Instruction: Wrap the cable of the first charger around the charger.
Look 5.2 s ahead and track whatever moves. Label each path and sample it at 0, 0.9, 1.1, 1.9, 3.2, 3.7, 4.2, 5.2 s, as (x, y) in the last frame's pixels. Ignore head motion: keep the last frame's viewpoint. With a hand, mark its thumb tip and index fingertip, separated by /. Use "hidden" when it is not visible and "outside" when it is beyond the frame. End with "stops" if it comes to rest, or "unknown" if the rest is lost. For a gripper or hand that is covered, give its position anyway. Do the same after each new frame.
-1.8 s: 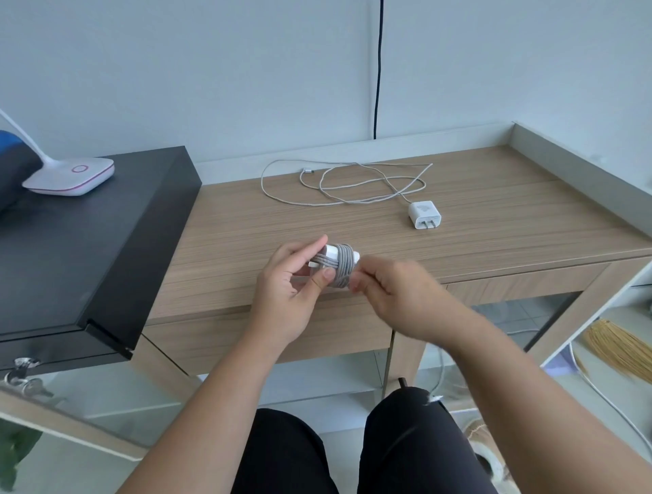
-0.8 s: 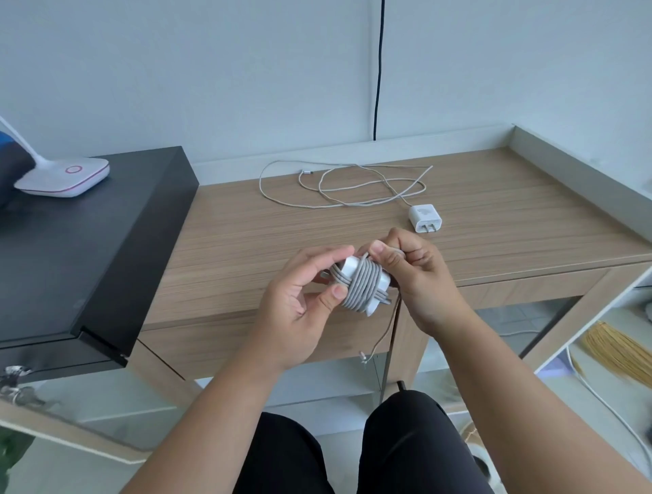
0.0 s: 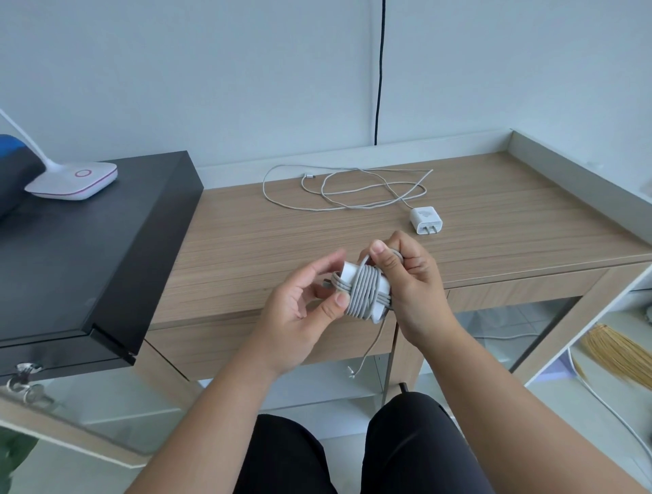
white charger with grey cable: (363, 290) (335, 258) (328, 263) (355, 303) (328, 270) (316, 285) (310, 291) (302, 293)
left hand: (352, 295)/(347, 254) (326, 270)/(315, 242) (327, 274)/(313, 244) (345, 320)/(345, 278) (333, 286)/(320, 248) (329, 302)/(319, 255) (321, 309)/(305, 270) (314, 304)/(304, 264)
right hand: (374, 243)/(385, 271) (330, 294)/(337, 323) (338, 297)/(338, 311) (352, 268)/(363, 276) (346, 281)/(347, 285) (341, 292)/(348, 295) (340, 288)/(340, 285) (348, 285)/(325, 285)

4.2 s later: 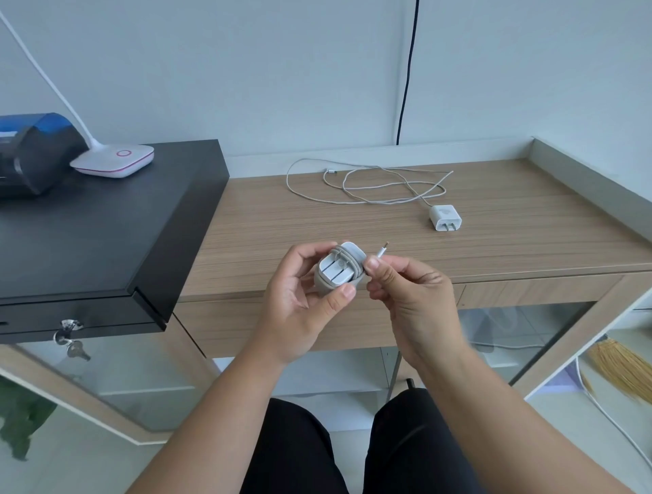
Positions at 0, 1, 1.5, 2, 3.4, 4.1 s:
white charger with grey cable: (340, 267) (331, 270) (330, 267) (329, 267) (332, 289) (341, 295)
left hand: (350, 284)/(335, 249) (343, 280)/(334, 244) (340, 276)/(330, 242) (343, 283)/(328, 242) (342, 304)/(340, 264) (345, 302)/(342, 275)
right hand: (370, 265)/(369, 263) (375, 265)/(354, 263) (357, 262)/(356, 261) (358, 257)/(360, 253) (362, 280)/(348, 276) (367, 280)/(355, 283)

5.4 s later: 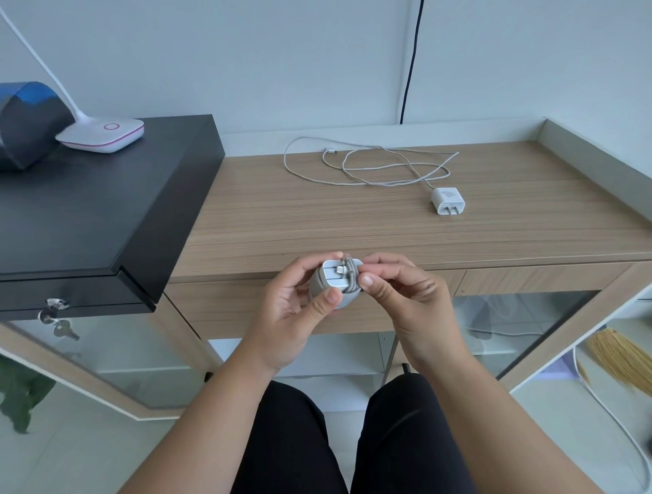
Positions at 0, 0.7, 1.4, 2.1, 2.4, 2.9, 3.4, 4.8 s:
white charger with grey cable: (335, 279) (330, 266) (332, 270) (338, 268) (336, 266) (335, 261) (331, 269) (271, 223)
left hand: (343, 282)/(344, 255) (340, 273)/(333, 242) (346, 284)/(338, 247) (353, 298)/(336, 247) (353, 292)/(338, 236) (346, 275)/(336, 241) (339, 278)/(338, 247) (257, 227)/(258, 217)
right hand: (364, 280)/(359, 272) (349, 280)/(346, 254) (359, 277)/(352, 263) (364, 274)/(358, 262) (358, 273)/(355, 254) (358, 264)/(352, 253) (355, 272)/(350, 261) (285, 244)/(286, 201)

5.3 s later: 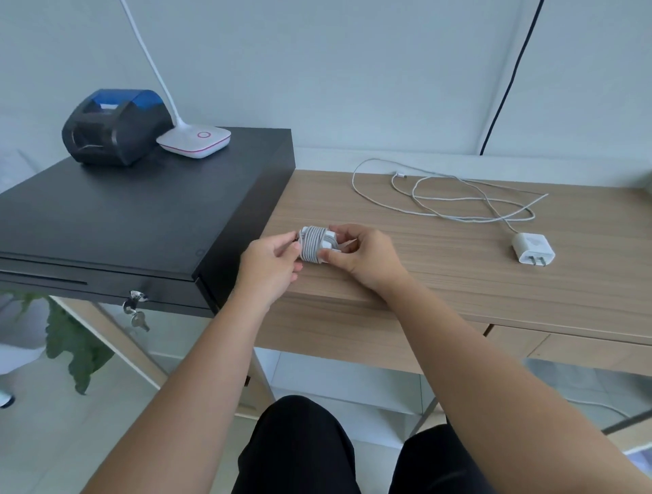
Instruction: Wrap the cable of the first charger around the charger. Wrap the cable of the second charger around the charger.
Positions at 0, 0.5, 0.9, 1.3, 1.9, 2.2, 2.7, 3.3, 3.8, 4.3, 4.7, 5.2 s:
white charger with grey cable: (317, 244) (335, 246) stops
white charger with white cable: (533, 249) (533, 249) (523, 243) (532, 244) (442, 253) (426, 221) (380, 111) (365, 148) (412, 198) (327, 165) (367, 205) (395, 189)
left hand: (295, 243)/(297, 229) (303, 246)/(307, 223) (415, 262)/(428, 249) (442, 245)/(451, 238) (474, 195)/(485, 213) (487, 173)/(488, 188) (377, 48)/(379, 48) (355, 62)/(359, 63) (459, 118)/(461, 145) (322, 103)/(332, 115) (423, 119)/(410, 147) (434, 75)/(470, 94)
right hand: (322, 251)/(328, 228) (340, 231)/(344, 211) (507, 244)/(513, 224) (527, 251)/(551, 227) (504, 256)/(521, 229) (488, 197)/(492, 174) (591, 98)/(572, 111) (579, 147)/(581, 164) (513, 136)/(527, 152) (599, 153)/(601, 165) outside/(637, 146) (502, 217)/(504, 238)

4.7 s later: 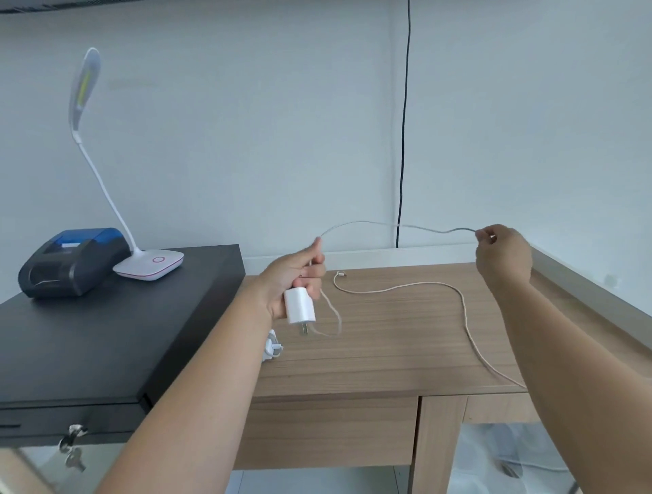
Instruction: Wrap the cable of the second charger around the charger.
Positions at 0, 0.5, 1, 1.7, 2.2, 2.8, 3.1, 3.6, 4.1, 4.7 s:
white charger with white cable: (298, 306) (318, 290) (331, 322) (324, 337) (306, 343) (322, 326) (319, 314) (283, 283) (313, 284) (336, 336)
left hand: (324, 242)/(318, 261) (323, 216)/(350, 224) (364, 266)/(373, 271) (380, 291)/(395, 296) (345, 280)/(339, 296) (320, 264)/(322, 274) (303, 258)/(307, 267) (267, 236)/(274, 231) (293, 221)/(300, 216) (360, 272)/(368, 292)
right hand: (486, 233)/(481, 239) (409, 300)/(413, 317) (376, 266)/(387, 287) (367, 298)/(358, 304) (381, 279)/(385, 280) (395, 303)/(393, 303) (395, 287)/(400, 293) (447, 296)/(452, 298) (394, 315)/(390, 317) (399, 278)/(397, 269)

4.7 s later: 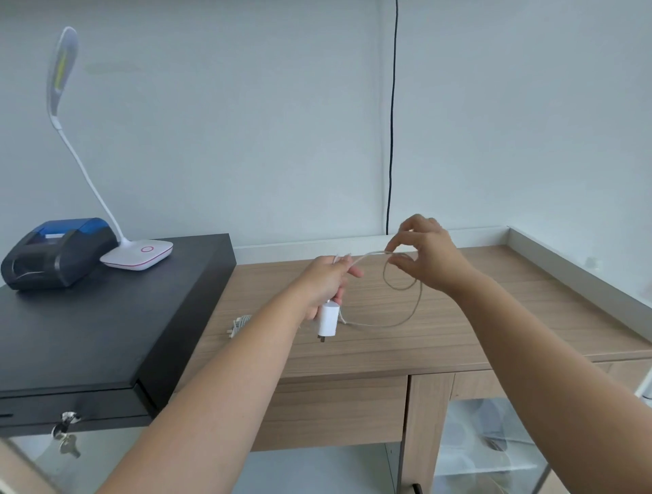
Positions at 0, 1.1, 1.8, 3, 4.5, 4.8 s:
white charger with white cable: (327, 319) (270, 284) (282, 277) (332, 314) (345, 306) (356, 345)
left hand: (350, 257)/(358, 276) (269, 232)/(271, 241) (278, 215)/(283, 227) (359, 243)/(372, 250) (385, 255)/(380, 267) (403, 318)/(391, 330)
right hand: (388, 261)/(386, 252) (446, 252)/(459, 255) (432, 263)/(436, 281) (368, 287)/(372, 300) (405, 304)/(397, 298) (437, 310)/(427, 293)

